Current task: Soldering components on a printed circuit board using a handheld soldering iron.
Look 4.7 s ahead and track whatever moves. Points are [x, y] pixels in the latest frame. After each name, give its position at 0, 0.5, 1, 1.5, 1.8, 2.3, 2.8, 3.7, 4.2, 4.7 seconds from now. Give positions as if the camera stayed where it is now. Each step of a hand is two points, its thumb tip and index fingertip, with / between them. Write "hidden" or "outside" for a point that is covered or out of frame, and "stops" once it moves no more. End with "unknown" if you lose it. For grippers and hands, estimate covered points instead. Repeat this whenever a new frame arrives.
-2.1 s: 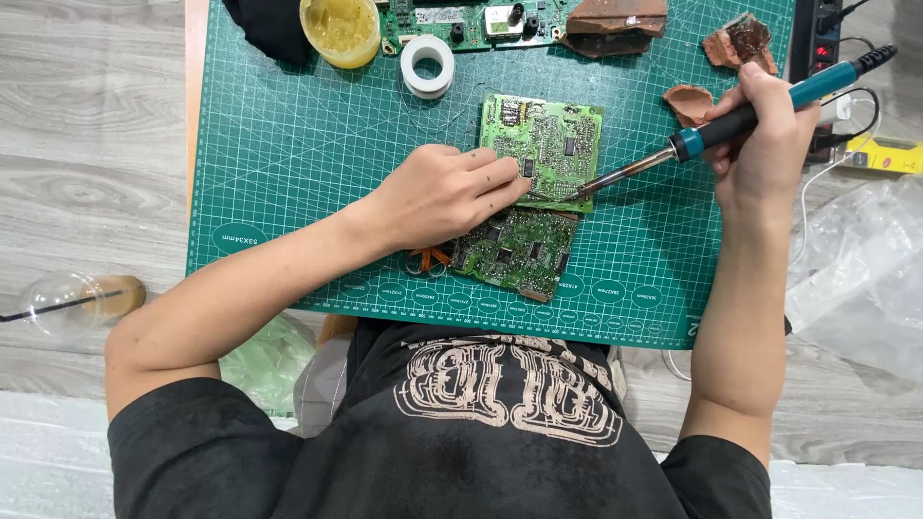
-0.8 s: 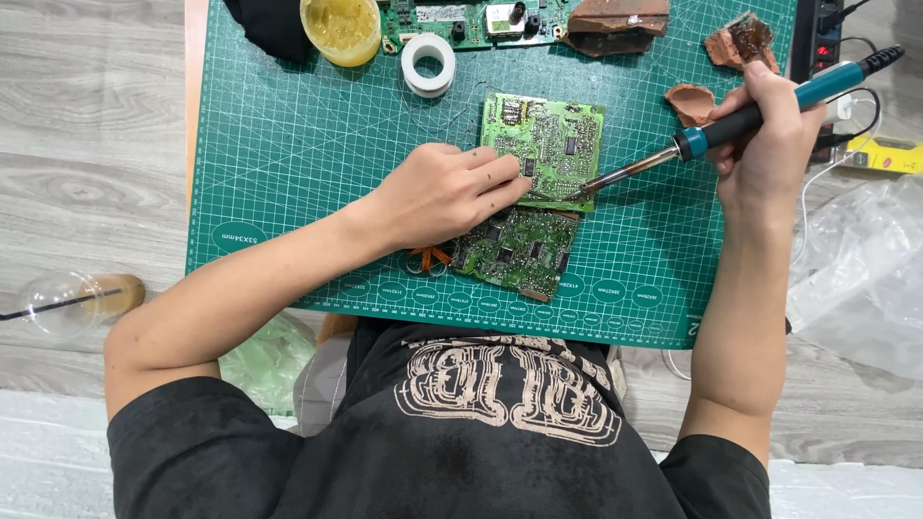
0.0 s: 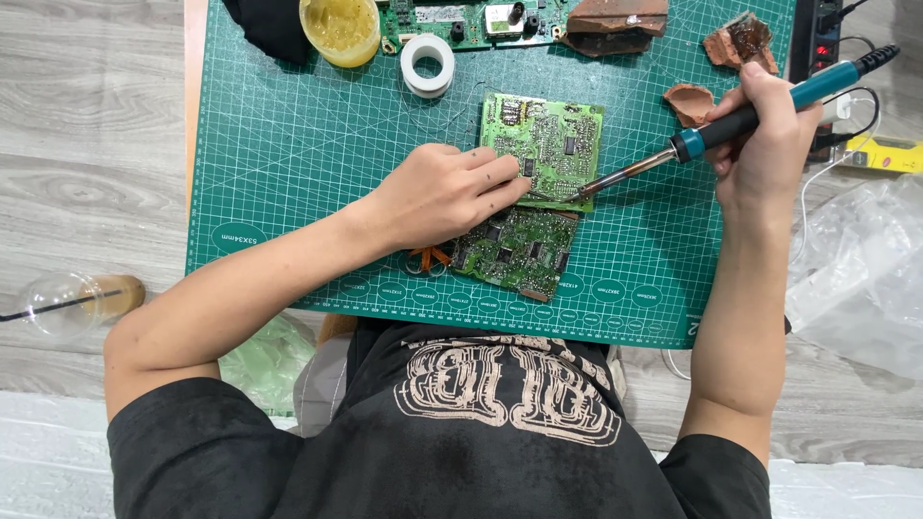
left hand: [499, 185]/[523, 177] [499, 183]/[523, 176] [499, 182]/[521, 174] [485, 181]/[514, 170] [490, 181]/[515, 171] [491, 183]/[518, 173] [493, 183]/[520, 173] [493, 180]/[515, 178] [483, 183]/[519, 168] [479, 182]/[522, 169]
right hand: [763, 71]/[740, 100] [772, 68]/[744, 109] [780, 69]/[750, 106] [761, 70]/[734, 108] [767, 68]/[738, 105] [763, 68]/[734, 107] [764, 68]/[736, 105] [777, 52]/[724, 107] [772, 57]/[734, 98] [770, 62]/[732, 107]

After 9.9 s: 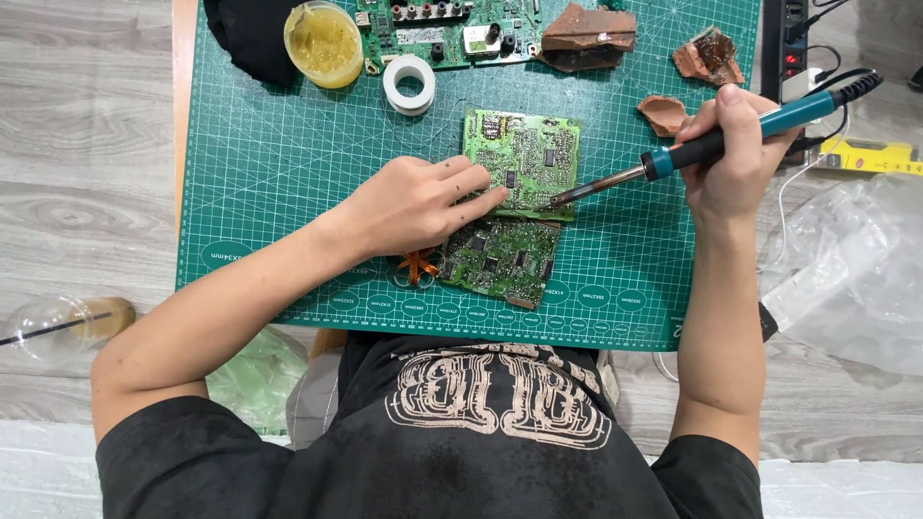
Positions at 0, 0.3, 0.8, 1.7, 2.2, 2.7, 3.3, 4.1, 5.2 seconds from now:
teal and black soldering iron: [698, 150] [695, 150] [695, 148] [702, 145] [696, 147] [694, 146] [695, 146] [725, 135] [688, 137]
left hand: [470, 197]/[502, 185] [469, 198]/[501, 187] [469, 197]/[503, 185] [469, 198]/[502, 184] [470, 197]/[502, 185] [470, 197]/[502, 185] [470, 197]/[500, 183] [473, 182]/[497, 167] [482, 193]/[490, 183]
right hand: [733, 95]/[705, 116] [729, 95]/[701, 119] [728, 95]/[700, 119] [739, 89]/[710, 115] [733, 90]/[698, 124] [730, 89]/[699, 119] [731, 89]/[697, 122] [778, 79]/[756, 93] [736, 72]/[694, 125]

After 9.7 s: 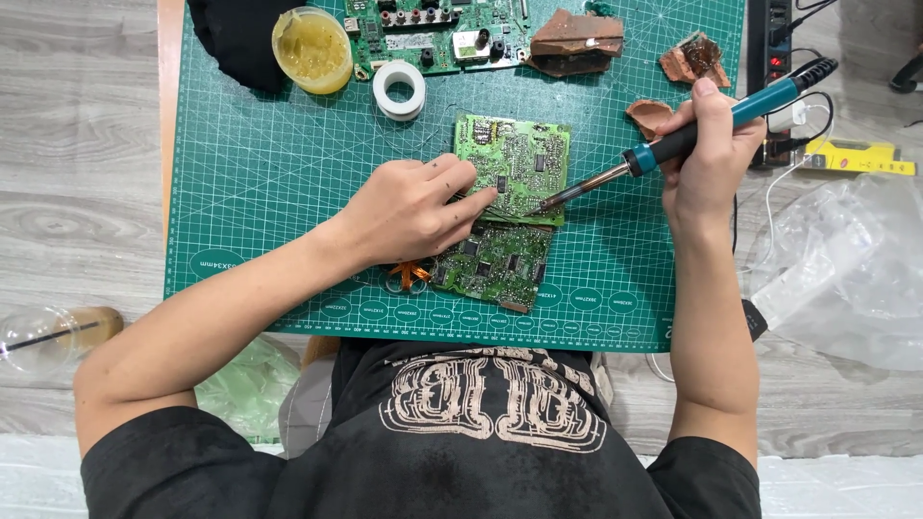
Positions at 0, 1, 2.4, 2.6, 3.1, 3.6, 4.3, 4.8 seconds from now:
teal and black soldering iron: [674, 144] [672, 144] [702, 79] [708, 81] [699, 78] [710, 93] [720, 125] [715, 123]
thin metal tweezers: [490, 212] [489, 211] [489, 212] [495, 211] [496, 205] [499, 208] [474, 168] [475, 164]
left hand: [469, 207]/[488, 188] [469, 207]/[488, 188] [483, 203]/[489, 196] [484, 201]/[489, 198] [483, 196]/[487, 193] [487, 196]/[492, 191] [463, 153]/[468, 147] [461, 149]/[469, 144]
right hand: [710, 87]/[682, 127] [707, 85]/[680, 125] [764, 60]/[715, 59] [775, 57]/[716, 62] [769, 51]/[707, 56] [775, 59]/[727, 77] [788, 61]/[725, 105] [777, 65]/[716, 109]

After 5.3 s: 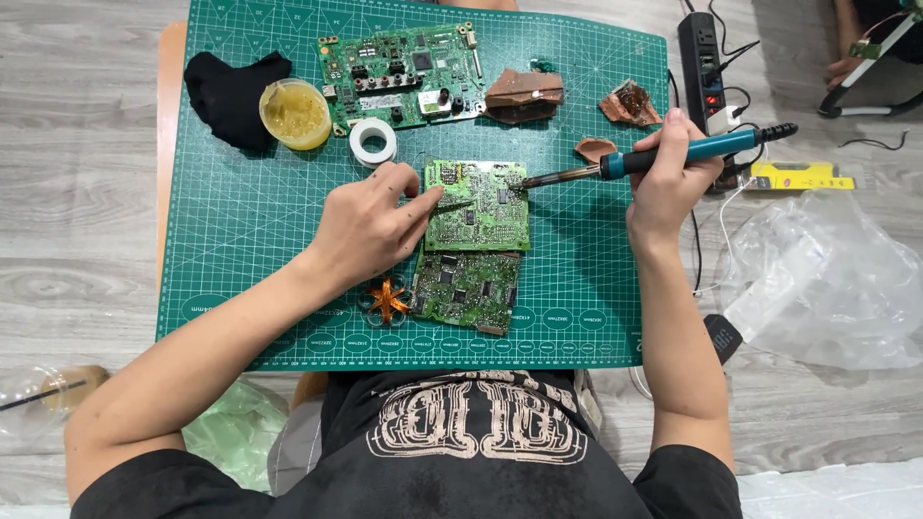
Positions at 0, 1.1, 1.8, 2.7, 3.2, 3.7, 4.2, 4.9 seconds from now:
thin metal tweezers: [443, 211] [444, 208] [433, 213] [434, 215] [435, 215] [436, 215] [444, 232] [450, 235]
left hand: [430, 197]/[435, 193] [430, 200]/[436, 195] [426, 191]/[430, 181] [425, 196]/[426, 192] [425, 197]/[426, 193] [427, 198]/[428, 195] [439, 220]/[437, 216] [439, 225]/[442, 218]
right hand: [681, 111]/[641, 150] [681, 106]/[642, 143] [700, 106]/[660, 142] [687, 114]/[647, 149] [688, 114]/[646, 148] stops

